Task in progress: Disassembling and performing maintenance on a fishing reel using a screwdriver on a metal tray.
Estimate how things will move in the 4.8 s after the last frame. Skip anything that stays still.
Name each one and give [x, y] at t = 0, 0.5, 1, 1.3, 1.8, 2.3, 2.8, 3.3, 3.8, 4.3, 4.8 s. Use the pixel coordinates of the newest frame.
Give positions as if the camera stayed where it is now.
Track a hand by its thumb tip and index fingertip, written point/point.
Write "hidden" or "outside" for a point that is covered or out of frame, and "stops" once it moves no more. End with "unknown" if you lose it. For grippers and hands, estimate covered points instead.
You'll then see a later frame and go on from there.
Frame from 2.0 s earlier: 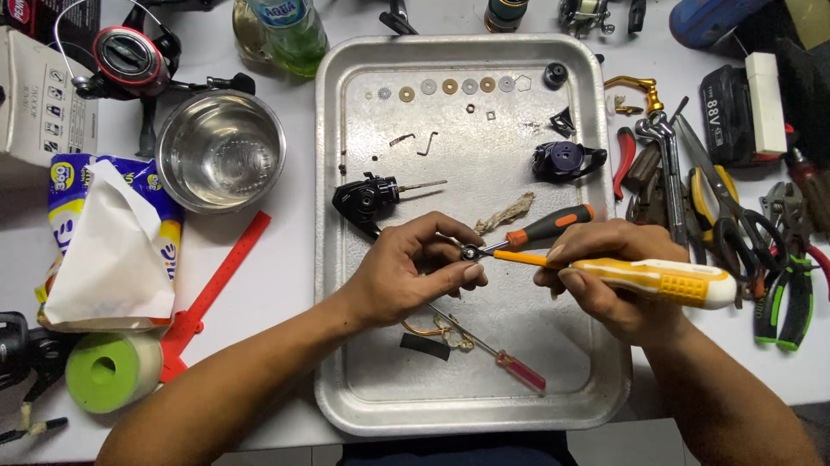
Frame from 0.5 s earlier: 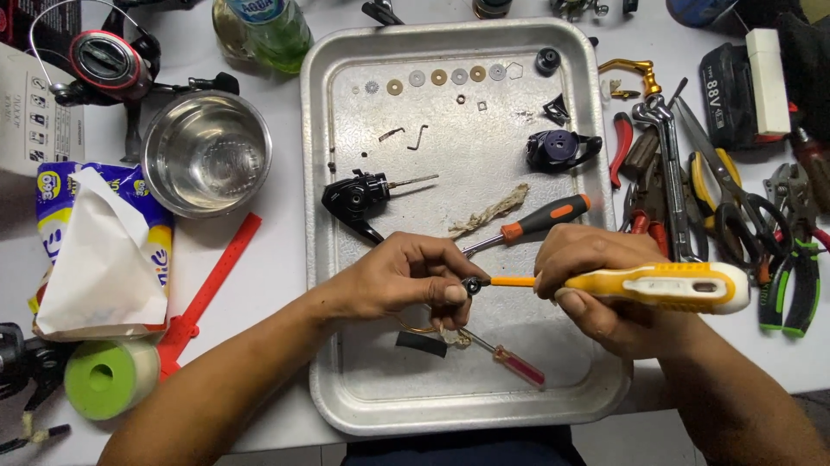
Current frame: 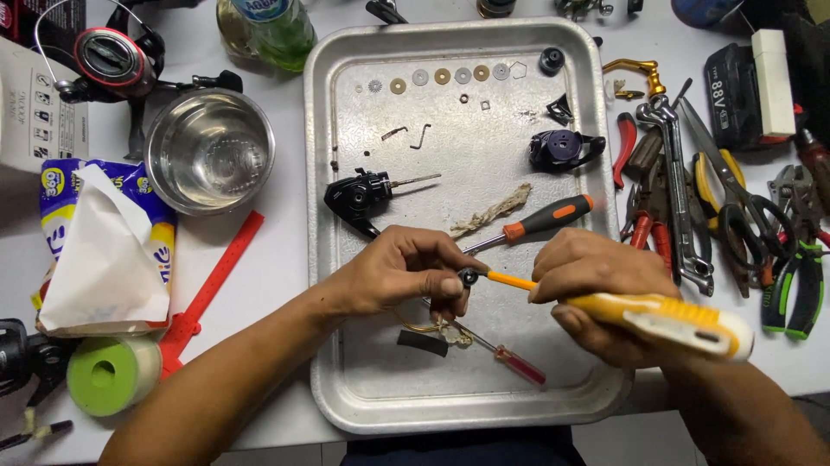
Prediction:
yellow and white screwdriver: [615, 309] [603, 334] [606, 330] [577, 333] [517, 346] [512, 342] [526, 335] [513, 332] [527, 332] [520, 337] [561, 312]
small black reel bail arm with wire: [467, 277] [460, 273] [463, 269] [461, 261] [457, 245] [458, 243] [459, 239] [454, 237] [455, 240] [460, 249] [463, 251]
left hand: [460, 288]/[482, 275] [451, 286]/[476, 268] [465, 283]/[485, 265] [468, 274]/[483, 256] [460, 255]/[472, 235] [457, 254]/[473, 232] [452, 241]/[469, 225] [448, 239]/[469, 223] [448, 242]/[471, 227] [454, 249]/[472, 231] [456, 245]/[478, 232]
right hand: [551, 310]/[538, 304] [541, 327]/[527, 301] [546, 323]/[529, 301] [517, 321]/[509, 298] [481, 317]/[483, 310] [484, 332]/[476, 306] [489, 310]/[482, 300] [473, 320]/[471, 301] [484, 311]/[479, 297] [477, 311]/[479, 301] [508, 303]/[500, 279]

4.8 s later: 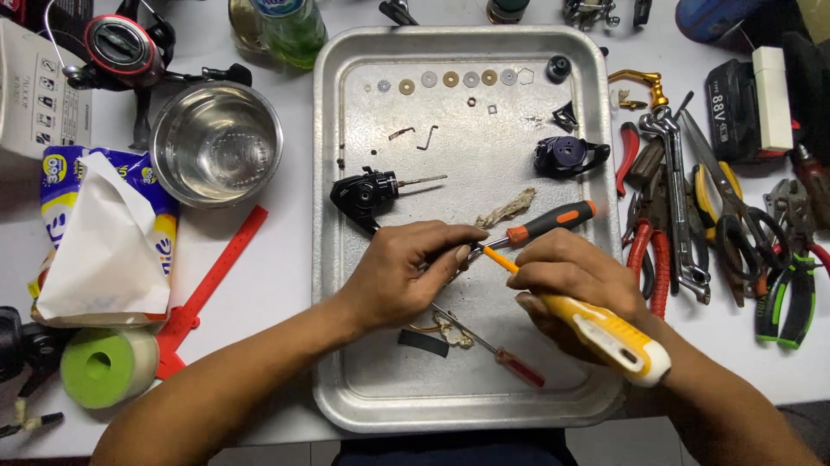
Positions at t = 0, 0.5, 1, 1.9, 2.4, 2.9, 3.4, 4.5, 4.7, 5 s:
yellow and white screwdriver: [571, 312] [642, 288] [602, 308] [593, 267] [564, 286] [529, 320] [531, 312] [551, 281] [579, 246] [552, 287]
small black reel bail arm with wire: [472, 250] [474, 243] [478, 254] [473, 249] [466, 242] [466, 236] stops
left hand: [465, 244]/[488, 231] [467, 252]/[490, 227] [474, 263]/[484, 249] [464, 245]/[482, 236] [461, 238]/[474, 229] [458, 236]/[472, 224] [458, 238]/[470, 227] [450, 231]/[466, 224] stops
right hand: [518, 301]/[511, 278] [595, 285]/[583, 265] [552, 296]/[544, 282] [542, 267]/[535, 256] [519, 281]/[514, 265] [491, 298]/[489, 286] [494, 294]/[492, 282] [512, 277]/[507, 264] [543, 253]/[529, 241] [515, 280]/[508, 264]

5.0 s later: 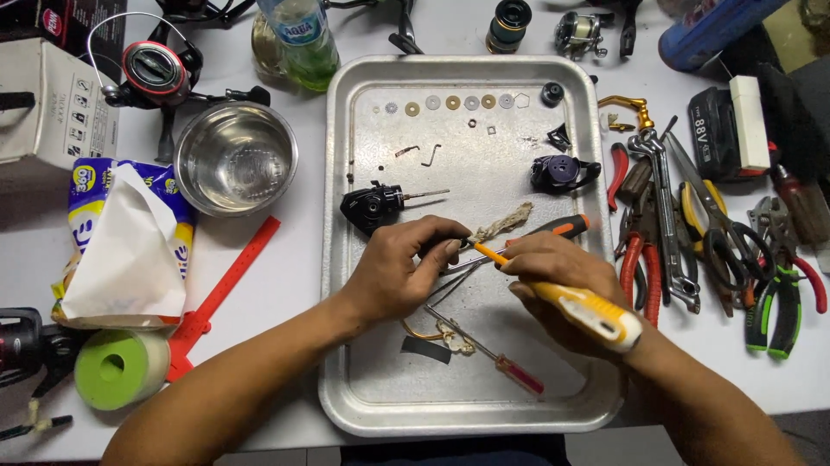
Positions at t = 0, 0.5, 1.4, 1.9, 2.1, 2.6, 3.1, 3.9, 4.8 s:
yellow and white screwdriver: [549, 291] [598, 237] [542, 327] [506, 327] [575, 294] [538, 319] [538, 321] [597, 260] [587, 308]
small black reel bail arm with wire: [463, 242] [467, 241] [472, 252] [462, 237] [463, 234] [472, 241] [475, 244] [478, 246] [482, 255]
left hand: [456, 240]/[471, 233] [457, 241]/[472, 234] [472, 255]/[479, 239] [462, 241]/[467, 229] [457, 237]/[468, 223] [468, 246]/[480, 226] [468, 249]/[480, 232] [465, 251]/[489, 224] [473, 268]/[492, 239]
right hand: [515, 286]/[508, 271] [572, 244]/[553, 234] [502, 307]/[504, 294] [480, 303]/[477, 297] [534, 284]/[529, 264] [500, 295]/[502, 283] [497, 292]/[508, 281] [537, 258]/[537, 252] [530, 291]/[529, 279]

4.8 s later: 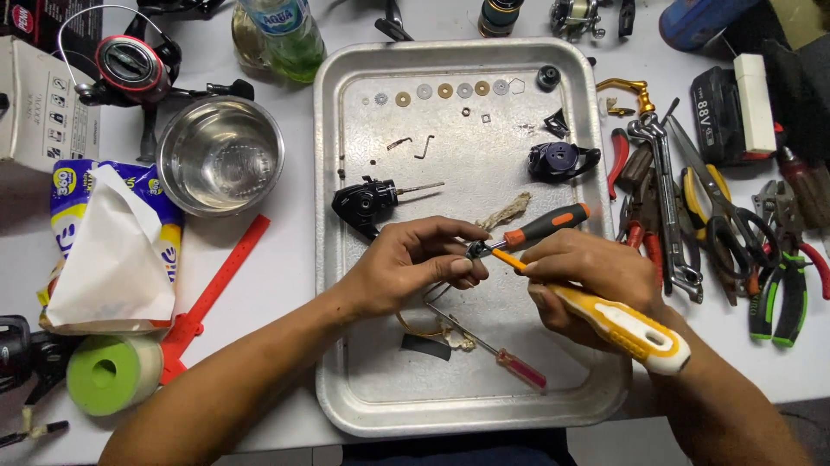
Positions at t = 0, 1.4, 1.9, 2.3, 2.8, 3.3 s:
yellow and white screwdriver: [584, 304] [608, 267] [608, 275] [611, 281] [608, 277] [607, 272]
right hand: [525, 287]/[524, 275] [552, 262]/[548, 255] [552, 266]/[543, 264] [547, 269]/[549, 267] [555, 264]/[548, 265] [557, 261]/[546, 264]

